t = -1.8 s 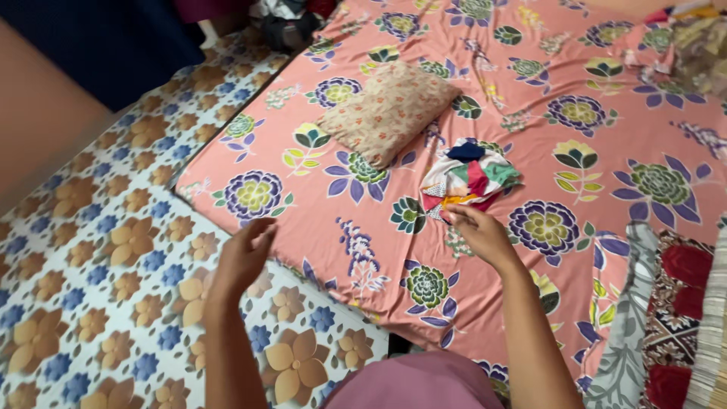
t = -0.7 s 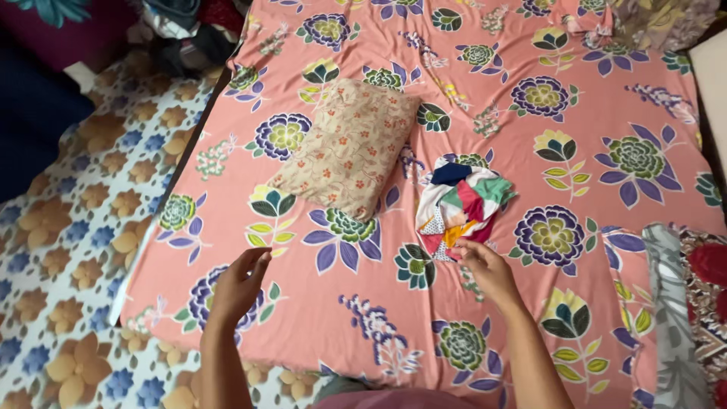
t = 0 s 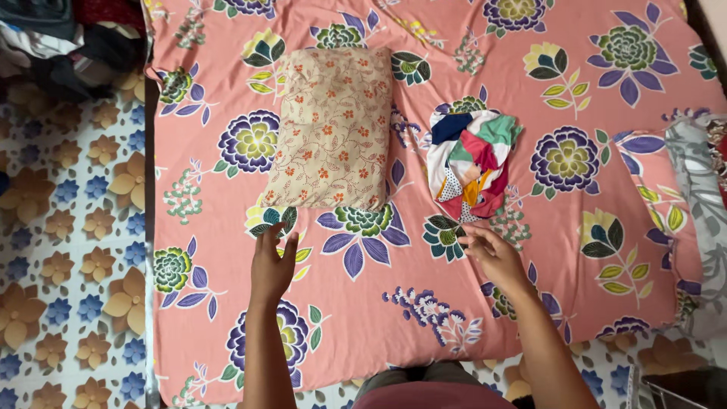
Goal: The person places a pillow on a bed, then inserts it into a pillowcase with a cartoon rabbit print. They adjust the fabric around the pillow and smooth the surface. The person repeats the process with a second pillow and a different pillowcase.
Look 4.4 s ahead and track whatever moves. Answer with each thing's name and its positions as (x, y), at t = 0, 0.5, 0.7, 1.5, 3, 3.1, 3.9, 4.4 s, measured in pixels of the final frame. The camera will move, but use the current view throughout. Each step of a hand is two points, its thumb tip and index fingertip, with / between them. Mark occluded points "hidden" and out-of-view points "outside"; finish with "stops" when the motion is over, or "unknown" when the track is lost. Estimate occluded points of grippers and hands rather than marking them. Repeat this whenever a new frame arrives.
beige floral pillow: (334, 127) (334, 127) (334, 127) (344, 104) (386, 181) (390, 188) (380, 188) (390, 192)
left hand: (296, 236)/(284, 225) (297, 217)/(285, 212) (304, 216)/(291, 210) (287, 170)/(272, 164) (345, 240)/(335, 239) (346, 258)/(339, 257) (348, 223)/(328, 230) (360, 215)/(344, 217)
right hand: (471, 240)/(465, 228) (420, 194)/(415, 186) (406, 186)/(402, 182) (384, 157)/(396, 162) (455, 225)/(451, 224) (457, 240)/(453, 241) (437, 207)/(443, 215) (439, 200)/(451, 204)

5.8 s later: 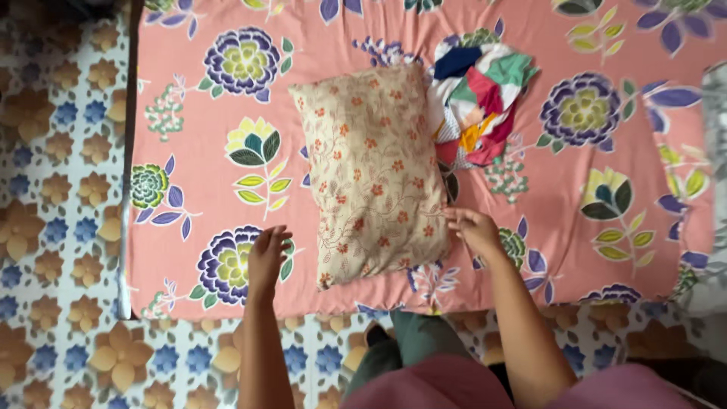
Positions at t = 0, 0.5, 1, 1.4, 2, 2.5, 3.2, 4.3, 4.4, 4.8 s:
multicolored geometric pillowcase: (479, 100) (479, 100) (479, 100) (479, 100) (479, 100) (473, 85) (486, 33) (514, 127) (505, 171) (527, 353)
left hand: (278, 235)/(286, 232) (277, 408)/(281, 387) (307, 346)/(309, 332) (378, 188)/(375, 189) (407, 108)/(407, 113) (446, 103)/(446, 96) (462, 72)/(467, 51) (474, 156)/(474, 140) (471, 201)/(468, 191) outside
right hand: (459, 221)/(448, 216) (526, 323)/(517, 305) (549, 291)/(537, 275) (520, 183)/(510, 175) (499, 116)/(491, 115) (458, 125)/(461, 122) (469, 84)/(464, 89) (549, 147)/(522, 120) (574, 165)/(551, 135) (685, 272)/(663, 238)

